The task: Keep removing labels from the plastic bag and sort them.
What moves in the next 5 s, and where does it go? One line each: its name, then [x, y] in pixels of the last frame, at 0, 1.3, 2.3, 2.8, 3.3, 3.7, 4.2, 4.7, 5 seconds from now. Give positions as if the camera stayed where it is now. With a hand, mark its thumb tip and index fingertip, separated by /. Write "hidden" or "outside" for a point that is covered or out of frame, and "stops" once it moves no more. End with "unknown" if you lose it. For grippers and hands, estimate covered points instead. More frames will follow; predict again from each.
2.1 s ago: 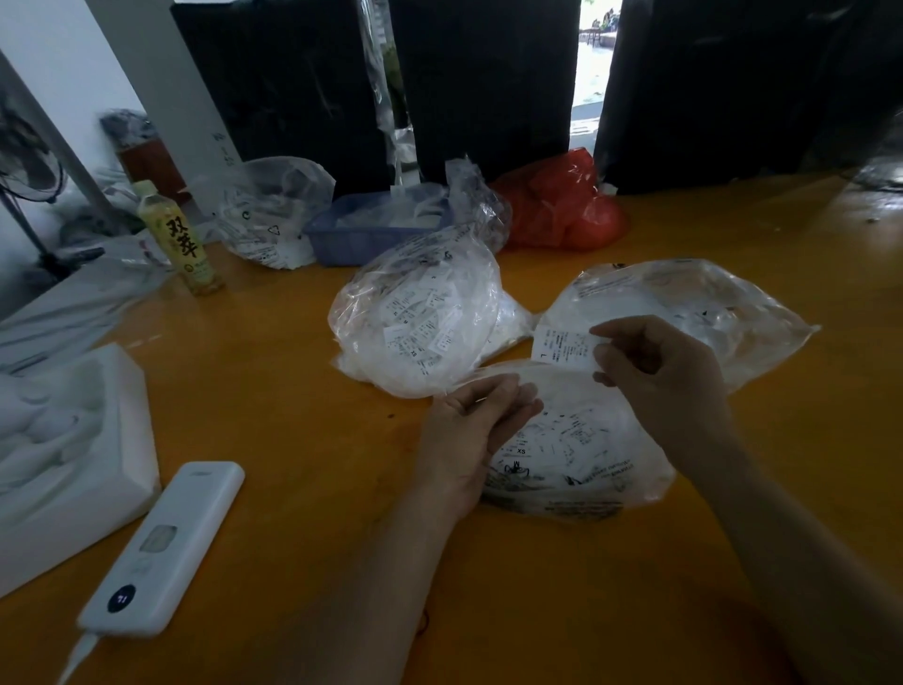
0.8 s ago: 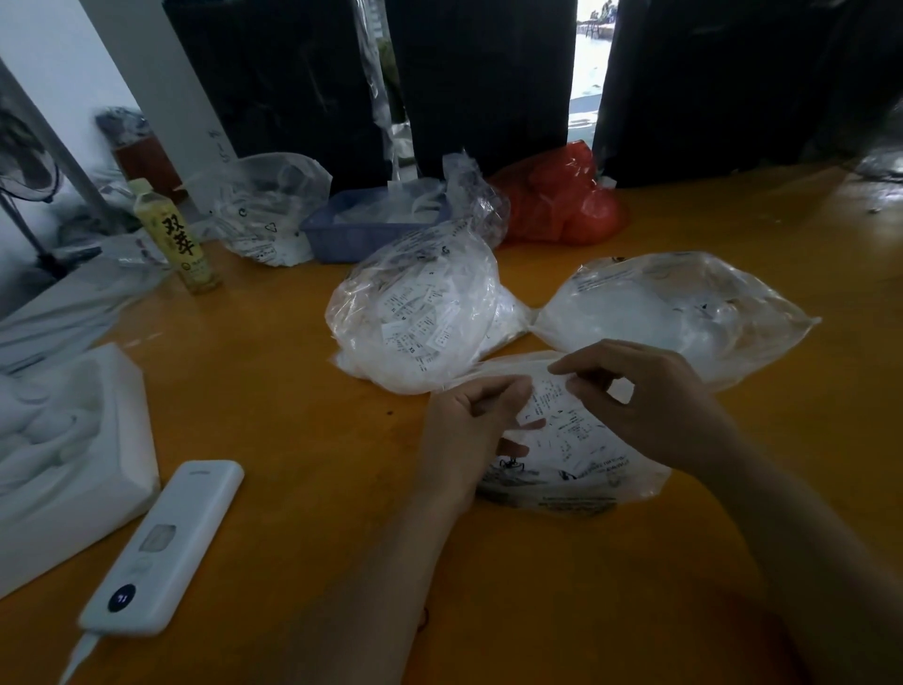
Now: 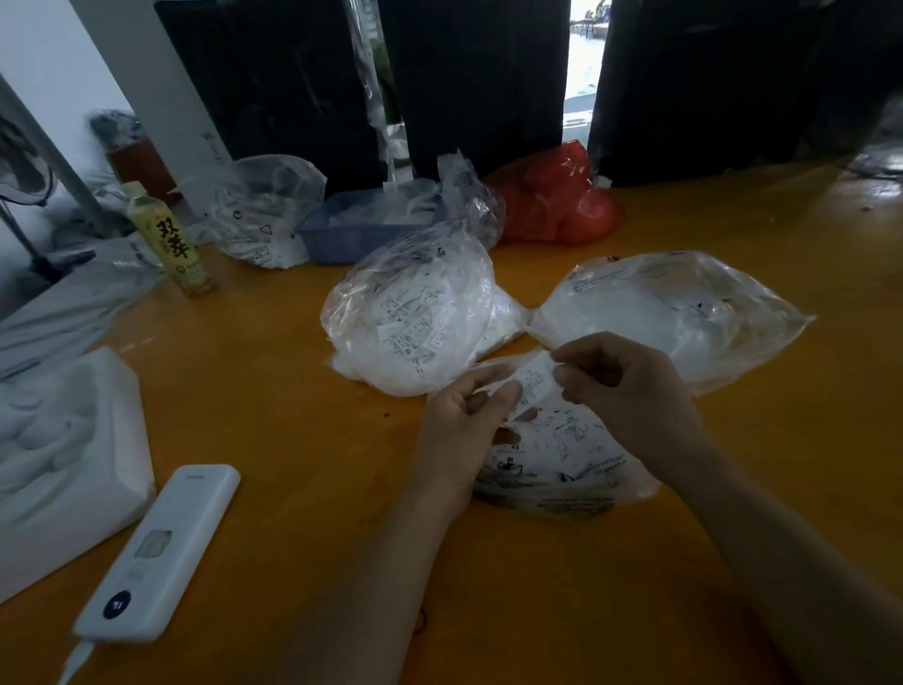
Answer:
small clear plastic pouch: hidden hidden [528, 359] [527, 380] [505, 375] [502, 380] [506, 386] [504, 389] [496, 381]
left hand: [515, 379]/[516, 364] [392, 320]/[413, 283] [514, 375]/[514, 365] [512, 372]/[520, 367] [503, 376]/[498, 368] [509, 379]/[508, 368] [510, 381]/[508, 375] [517, 391]/[520, 371] [494, 373]/[504, 374]
right hand: [558, 370]/[556, 358] [666, 352]/[670, 330] [554, 351]/[554, 326] [547, 374]/[542, 368] [696, 325]/[692, 337] [593, 342]/[593, 344] [564, 421]/[580, 418] [568, 424]/[587, 416] [571, 422]/[578, 412]

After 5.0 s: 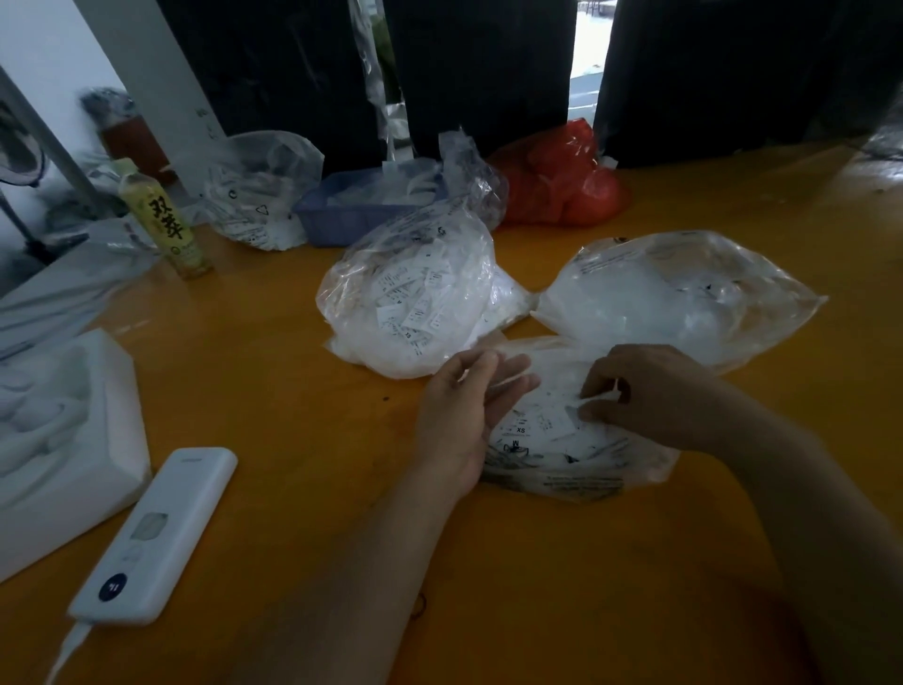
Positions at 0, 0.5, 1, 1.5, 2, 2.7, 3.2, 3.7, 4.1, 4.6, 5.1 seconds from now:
small clear plastic pouch: [498, 364] [505, 366] [511, 369] [528, 374] [538, 392] [532, 370] [401, 298] hidden hidden hidden hidden
white printed label: [595, 400] [590, 336] [588, 323] [556, 351] [549, 378] [538, 366] [404, 300] hidden hidden hidden hidden
small clear plastic pouch: hidden hidden hidden hidden hidden hidden hidden hidden [555, 342] [528, 365] [510, 353]
left hand: [496, 355]/[506, 357] [524, 367]/[514, 356] [528, 367]/[527, 357] [542, 384]/[536, 372] [537, 377]/[537, 366] [528, 366]/[519, 345] [395, 296]/[398, 282] [426, 297]/[441, 274] [522, 340]/[536, 345] [512, 351]/[527, 353] [505, 345]/[501, 339]
right hand: [574, 406]/[581, 396] [578, 342]/[576, 319] [598, 325]/[590, 299] [566, 347]/[560, 333] [559, 363]/[536, 335] [562, 351]/[556, 340] [665, 337]/[662, 313] [691, 293]/[691, 290] [579, 330]/[565, 332] [546, 358]/[545, 372] [558, 373]/[563, 370]

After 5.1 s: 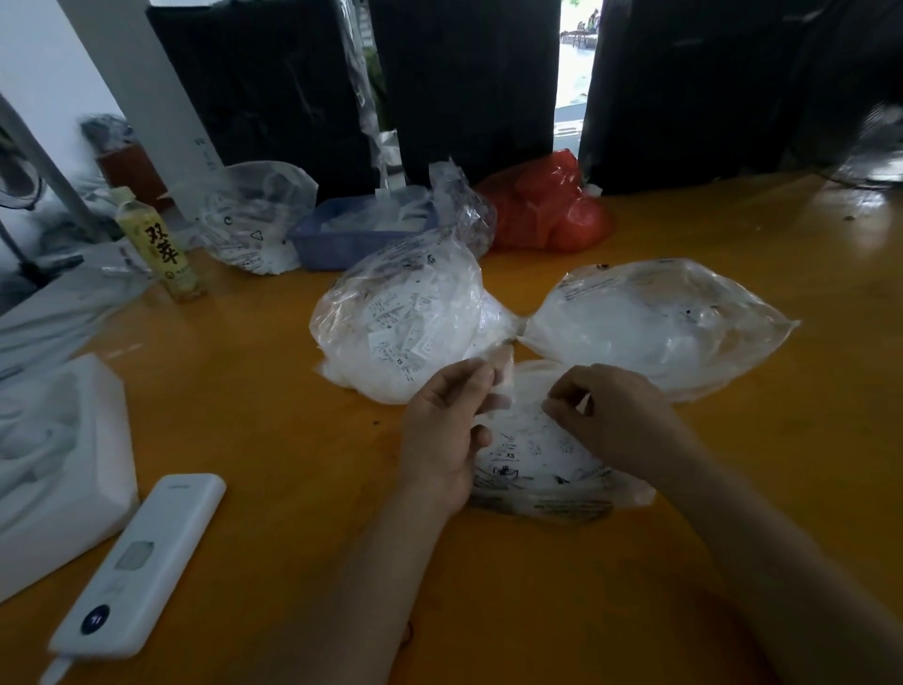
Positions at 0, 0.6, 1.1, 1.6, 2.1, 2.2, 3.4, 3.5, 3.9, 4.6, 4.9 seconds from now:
small clear plastic pouch: [495, 379] [478, 371] [489, 370] [491, 372] [494, 378] [493, 379] [435, 341] [394, 321] hidden hidden hidden
white printed label: hidden hidden hidden [547, 370] [546, 352] [538, 358] [436, 339] [400, 318] hidden hidden hidden
left hand: [491, 370]/[487, 364] [493, 375]/[491, 345] [484, 369]/[485, 370] [493, 381]/[493, 372] [496, 378]/[497, 371] [497, 379]/[500, 372] [446, 341]/[444, 310] [393, 323]/[389, 295] [396, 350]/[405, 331] [551, 393]/[523, 363] [494, 369]/[503, 368]
right hand: [543, 397]/[548, 394] [511, 414]/[505, 411] [512, 423]/[509, 422] [567, 359]/[566, 357] [563, 352]/[570, 346] [557, 357]/[564, 352] [599, 328]/[594, 313] [646, 329]/[638, 311] [659, 358]/[650, 357] [543, 381]/[544, 368] [529, 373]/[535, 354]

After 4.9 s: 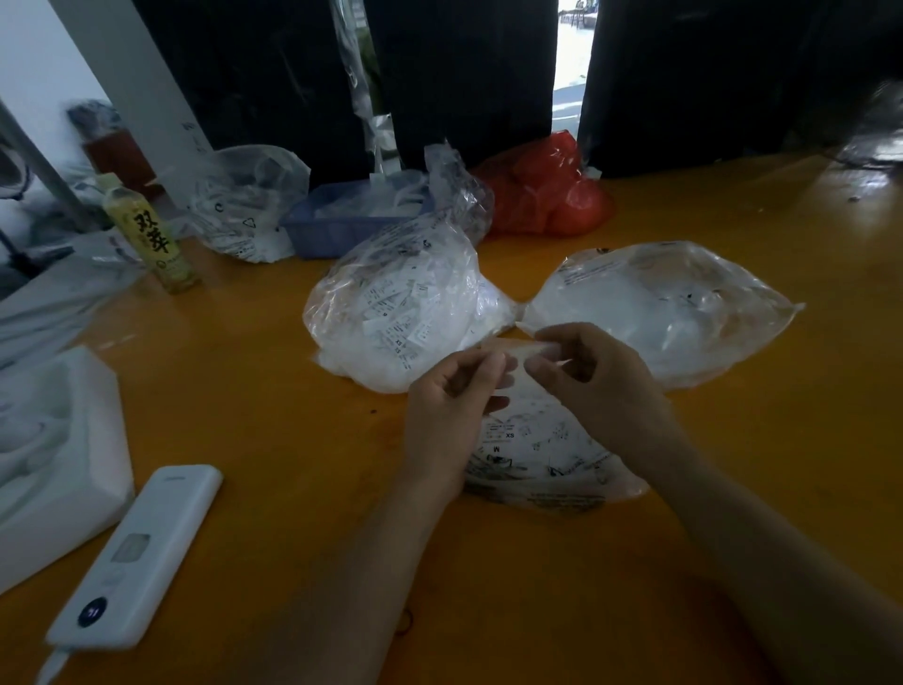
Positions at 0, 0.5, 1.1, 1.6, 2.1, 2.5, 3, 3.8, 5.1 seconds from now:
small clear plastic pouch: [519, 353] [495, 357] [485, 370] [490, 360] [492, 365] [492, 365] [494, 367] [499, 372] [510, 375]
left hand: [493, 356]/[502, 355] [487, 358]/[484, 360] [486, 359]/[491, 364] [493, 370]/[492, 359] [482, 360]/[490, 352] [484, 365]/[492, 354] [486, 368]/[492, 359] [491, 372]/[500, 361] [513, 380]/[518, 366]
right hand: [529, 360]/[534, 340] [527, 371]/[525, 373] [520, 433]/[513, 415] [547, 356]/[544, 349] [518, 414]/[514, 377] [540, 394]/[542, 393] [543, 398]/[561, 401] [548, 446]/[544, 414] [569, 345]/[567, 337]

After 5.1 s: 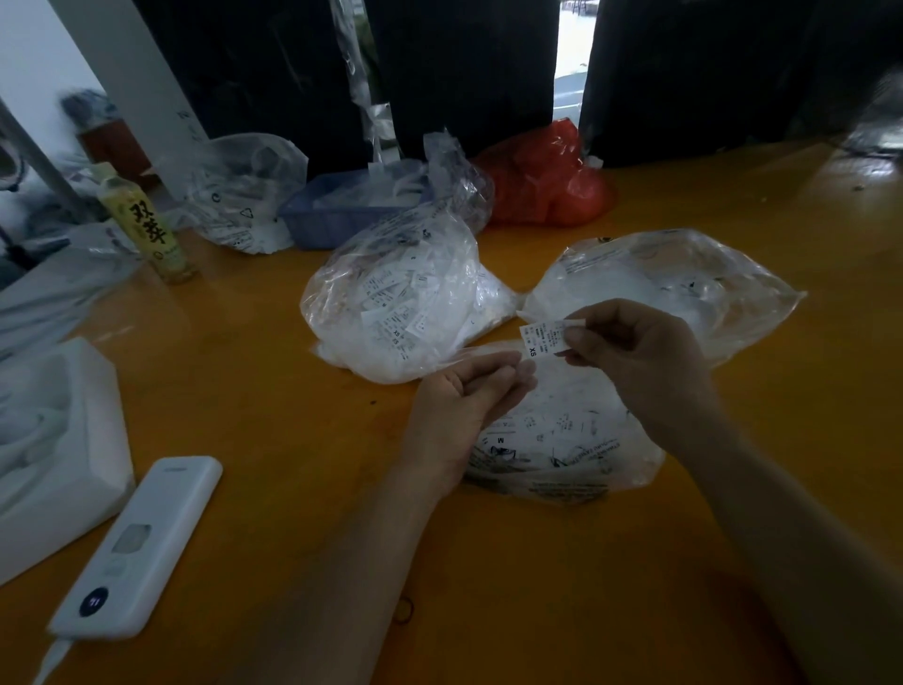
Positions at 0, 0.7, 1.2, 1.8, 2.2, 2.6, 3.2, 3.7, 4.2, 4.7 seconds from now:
small clear plastic pouch: [511, 366] [516, 383] [512, 377] hidden hidden hidden hidden hidden hidden hidden
white printed label: [550, 338] [526, 379] [519, 382] hidden hidden hidden hidden hidden hidden hidden
small clear plastic pouch: hidden hidden hidden hidden hidden hidden [525, 355] [493, 347] stops
left hand: [513, 370]/[519, 357] [510, 366]/[516, 351] [508, 363]/[514, 345] [383, 325]/[388, 315] [414, 323]/[423, 309] [392, 308]/[393, 284] [503, 346]/[511, 345] [490, 352]/[493, 345] [494, 360]/[490, 347] [490, 352]/[494, 343]
right hand: [571, 335]/[569, 327] [545, 365]/[538, 337] [536, 363]/[534, 353] [653, 341]/[648, 318] [676, 308]/[670, 314] [667, 285]/[671, 273] [557, 341]/[554, 325] [519, 432]/[499, 389] [525, 436]/[516, 425] [536, 444]/[514, 405]

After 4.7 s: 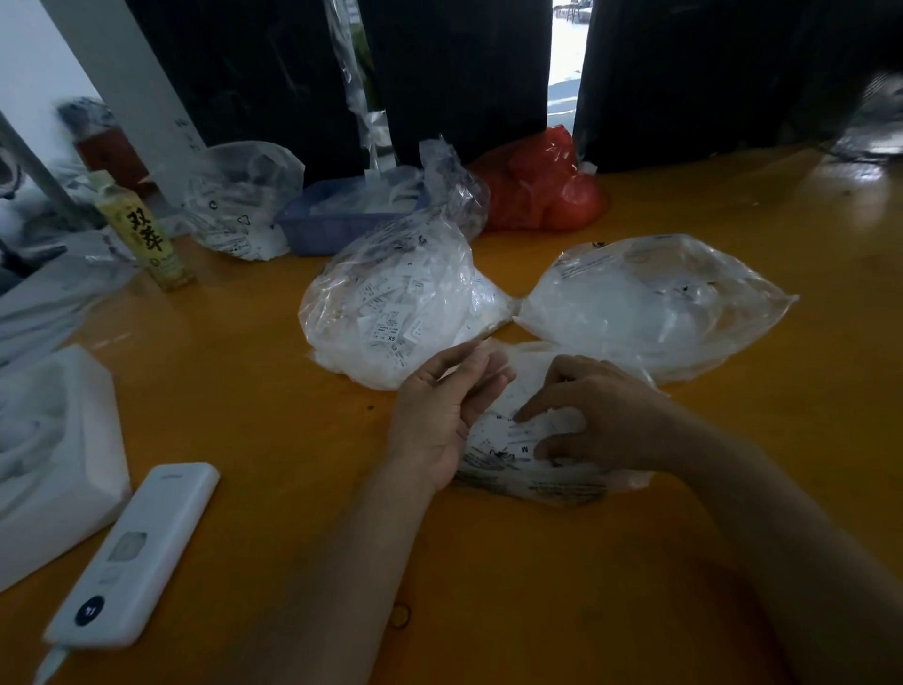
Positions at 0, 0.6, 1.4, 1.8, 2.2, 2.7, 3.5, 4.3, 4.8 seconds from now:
small clear plastic pouch: [490, 356] [491, 360] [496, 363] [502, 366] [505, 366] [516, 378] [521, 378] [502, 333] hidden
white printed label: hidden [550, 367] [568, 331] [550, 335] [538, 353] [527, 371] [526, 376] [496, 333] hidden
left hand: [486, 357]/[490, 348] [485, 356]/[491, 351] [496, 362]/[502, 354] [502, 364]/[507, 356] [505, 361]/[508, 353] [513, 365]/[512, 352] [512, 365]/[513, 356] [476, 342]/[472, 311] [411, 319]/[424, 302]
right hand: [532, 448]/[511, 409] [559, 343]/[559, 343] [568, 337]/[571, 330] [570, 331]/[550, 317] [564, 343]/[538, 330] [543, 369]/[526, 345] [544, 353]/[540, 323] [550, 342]/[548, 332] [521, 455]/[504, 414]

